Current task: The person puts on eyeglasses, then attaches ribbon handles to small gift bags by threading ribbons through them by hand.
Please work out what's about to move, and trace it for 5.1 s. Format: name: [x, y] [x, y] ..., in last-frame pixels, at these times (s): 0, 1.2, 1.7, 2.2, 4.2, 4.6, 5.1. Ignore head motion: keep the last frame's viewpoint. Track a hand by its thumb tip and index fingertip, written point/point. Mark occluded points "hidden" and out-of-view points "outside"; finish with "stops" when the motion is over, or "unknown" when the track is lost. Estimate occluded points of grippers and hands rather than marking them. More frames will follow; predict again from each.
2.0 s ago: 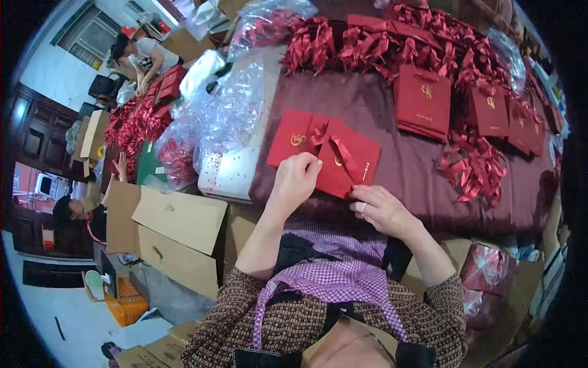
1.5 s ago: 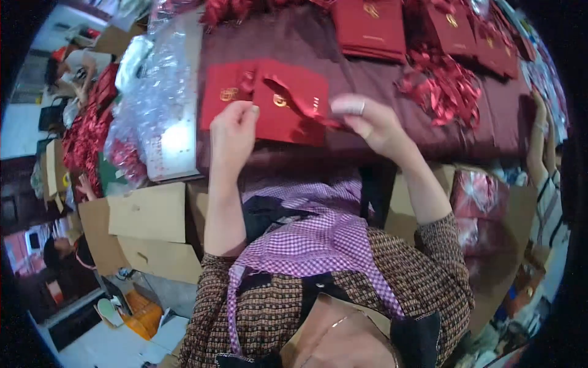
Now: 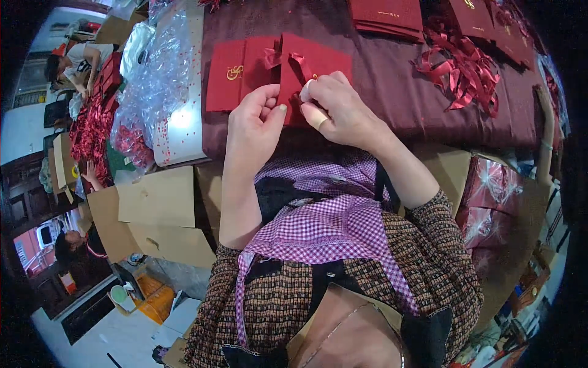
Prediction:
red gift bag with gold logo: [314, 77] [323, 79] [335, 72] [335, 109] [359, 78] outside outside
red satin ribbon: [301, 68] [306, 71] [322, 64] [333, 82] [359, 40] outside outside
left hand: [282, 106]/[278, 87] [289, 107]/[288, 95] [296, 111]/[299, 96] [304, 123]/[304, 116] [219, 298]/[245, 282] [216, 300]/[242, 279] [213, 299]/[243, 278]
right hand: [306, 110]/[308, 103] [309, 110]/[313, 109] [320, 110]/[325, 106] [332, 129]/[328, 101] [388, 113]/[374, 89] outside [388, 16]/[381, 3]

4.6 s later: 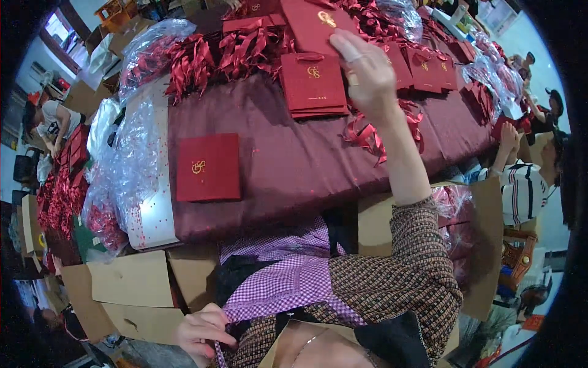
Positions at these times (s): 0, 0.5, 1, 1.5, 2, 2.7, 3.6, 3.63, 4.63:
red gift bag with gold logo: [319, 23] [310, 77] stops
red gift bag with gold logo: [209, 167] [209, 167] [209, 167] [210, 167] [246, 174] [251, 179] [256, 183] [257, 183] [262, 187]
red satin ribbon: [303, 90] [311, 57] [311, 52] [311, 52] [311, 52] hidden hidden hidden hidden
red satin ribbon: hidden hidden hidden [361, 128] [325, 141] [328, 142] [314, 152] [315, 152] [321, 152]
left hand: [211, 360]/[231, 340] [209, 358]/[232, 339] [191, 291]/[204, 286] [180, 164]/[173, 163] [227, 168]/[213, 160] [225, 168]/[221, 160] [233, 171]/[229, 160] [234, 171]/[229, 160] [239, 176]/[237, 162]
right hand: [346, 67]/[335, 46] [318, 97]/[312, 85] [342, 132]/[340, 121] [314, 140]/[312, 134] [270, 172]/[266, 167] [273, 166]/[273, 160] [247, 161]/[248, 155] [248, 160]/[248, 155] [256, 166]/[258, 161]

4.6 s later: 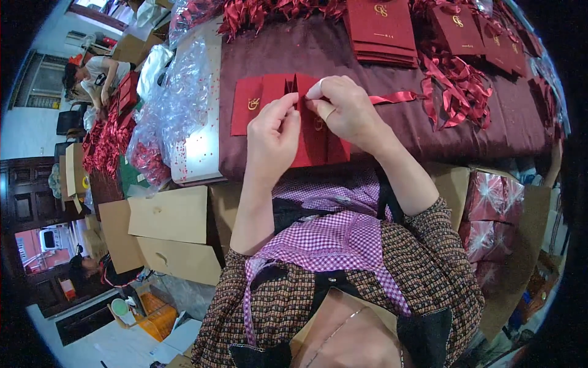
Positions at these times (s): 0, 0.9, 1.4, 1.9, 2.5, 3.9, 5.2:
red gift bag with gold logo: [317, 126] [321, 130] [325, 127] [318, 122] [315, 109] [321, 105] [320, 93]
red satin ribbon: [386, 98] [400, 99] [287, 95] [322, 95] [334, 92] [311, 90] [312, 87]
left hand: [293, 111]/[293, 96] [290, 104]/[292, 101] [279, 118]/[274, 111] [284, 115]/[279, 115] [280, 108]/[279, 108] [296, 131]/[295, 108] [297, 124]/[295, 111]
right hand: [313, 103]/[315, 98] [315, 95]/[309, 93] [320, 84]/[311, 82] [374, 103]/[373, 90] [399, 122]/[382, 105] [316, 129]/[322, 128] [318, 126]/[326, 127]

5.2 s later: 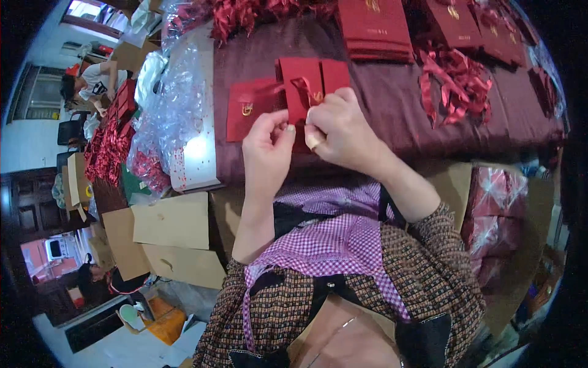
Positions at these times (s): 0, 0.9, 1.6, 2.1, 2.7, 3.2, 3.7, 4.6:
red gift bag with gold logo: [312, 96] [327, 96] [335, 184] [323, 165] [323, 176] [317, 131] [313, 125] [314, 130]
red satin ribbon: [304, 90] [314, 87] [303, 151] [291, 143] [299, 141] [272, 99] [265, 101] [268, 105]
red satin ribbon: hidden hidden hidden hidden hidden hidden [423, 65] [378, 98]
left hand: [291, 128]/[288, 115] [304, 132]/[305, 121] [295, 176]/[298, 172] [232, 127]/[236, 125] [310, 145]/[311, 120] [280, 115]/[278, 106] [278, 114]/[276, 104] [283, 118]/[280, 108]
right hand: [312, 130]/[320, 130] [326, 130]/[329, 131] [317, 177]/[317, 161] [318, 161]/[326, 149] [320, 159]/[319, 147] [429, 107]/[420, 95] [415, 95]/[412, 88] [308, 111]/[307, 104]

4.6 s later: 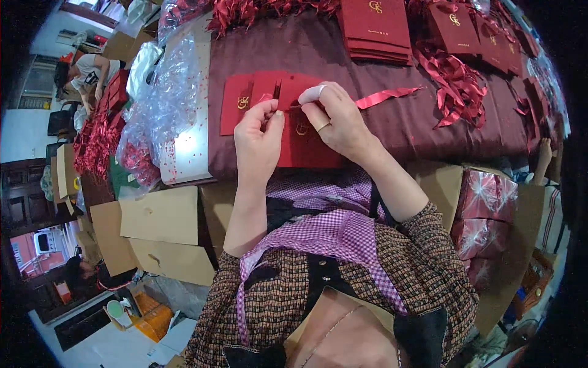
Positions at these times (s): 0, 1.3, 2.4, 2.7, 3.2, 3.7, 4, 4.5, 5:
red gift bag with gold logo: [311, 126] [313, 127] [316, 129] [326, 139] [322, 130] [318, 128] [317, 127] [313, 108] [317, 104]
red satin ribbon: [265, 99] [258, 113] [259, 121] [264, 120] [272, 117] [269, 107] [267, 107] [261, 95] [266, 96]
red satin ribbon: [377, 98] [376, 102] [404, 99] [406, 99] [290, 101] [332, 95] [335, 94] [334, 90] [315, 87]
left hand: [279, 113]/[277, 102] [289, 118]/[288, 104] [304, 122]/[303, 117] [292, 114]/[297, 111] [254, 114]/[252, 109] [279, 126]/[272, 121] [278, 121]/[273, 118] [276, 109]/[276, 105] [286, 127]/[287, 108]
right hand: [306, 107]/[305, 99] [307, 115]/[306, 108] [316, 109]/[305, 94] [314, 103]/[311, 100] [325, 86]/[323, 84] [369, 87]/[368, 75] [382, 102]/[382, 92] [383, 134]/[369, 117] [314, 132]/[319, 127]

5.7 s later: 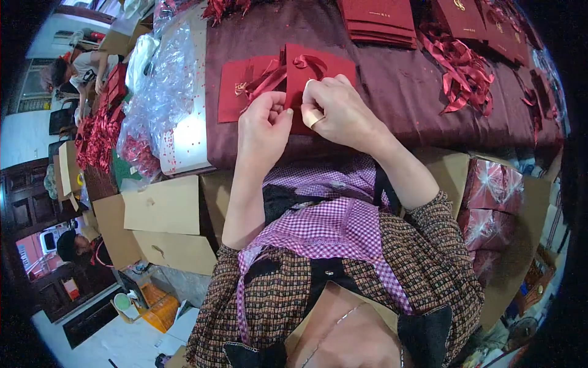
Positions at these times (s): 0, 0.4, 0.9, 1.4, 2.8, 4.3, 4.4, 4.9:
red gift bag with gold logo: [318, 85] [316, 79] [312, 76] [307, 75] [332, 157] [316, 127] [313, 122] outside
red satin ribbon: [266, 81] [267, 83] [265, 78] [265, 82] hidden [266, 95] [267, 90] hidden
red satin ribbon: [312, 64] [315, 59] [308, 63] [305, 62] [320, 116] [301, 89] [297, 80] outside
left hand: [288, 111]/[285, 97] [287, 110]/[287, 99] [288, 105]/[285, 91] [293, 111]/[291, 100] [298, 138]/[298, 138] [274, 115]/[286, 106] [269, 106]/[282, 98] [242, 90]/[244, 81]
right hand: [308, 110]/[313, 106] [304, 108]/[310, 100] [307, 107]/[312, 105] [311, 103]/[317, 103] [334, 142]/[333, 136] [354, 111]/[359, 86] [353, 166]/[333, 116] outside

